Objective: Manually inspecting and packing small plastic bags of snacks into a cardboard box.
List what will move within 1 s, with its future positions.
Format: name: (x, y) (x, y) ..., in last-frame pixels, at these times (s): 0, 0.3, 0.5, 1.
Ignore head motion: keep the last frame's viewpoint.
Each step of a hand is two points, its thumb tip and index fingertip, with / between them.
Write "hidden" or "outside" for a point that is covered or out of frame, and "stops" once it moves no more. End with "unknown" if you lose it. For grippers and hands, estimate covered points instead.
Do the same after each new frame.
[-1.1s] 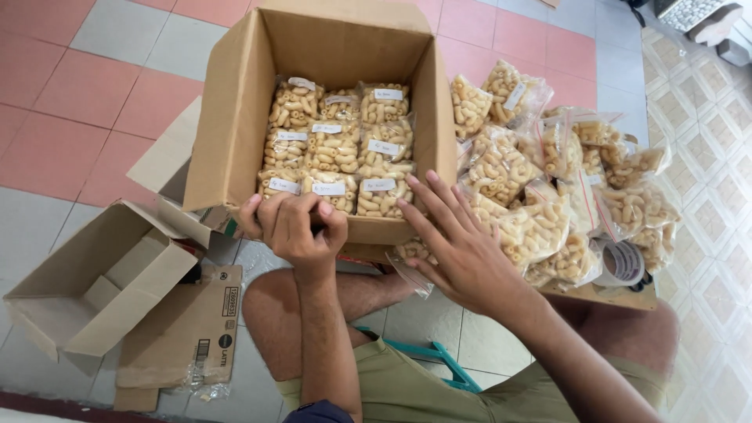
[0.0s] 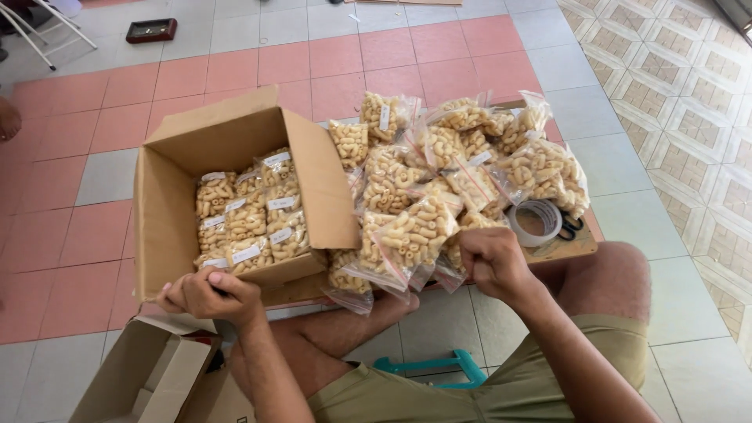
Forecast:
clear zip bag of snacks: (415, 231) (415, 231) (410, 239) (402, 244)
right hand: (465, 242)/(475, 273) (464, 206)/(448, 204) (436, 224)/(431, 202) (431, 246)/(426, 212)

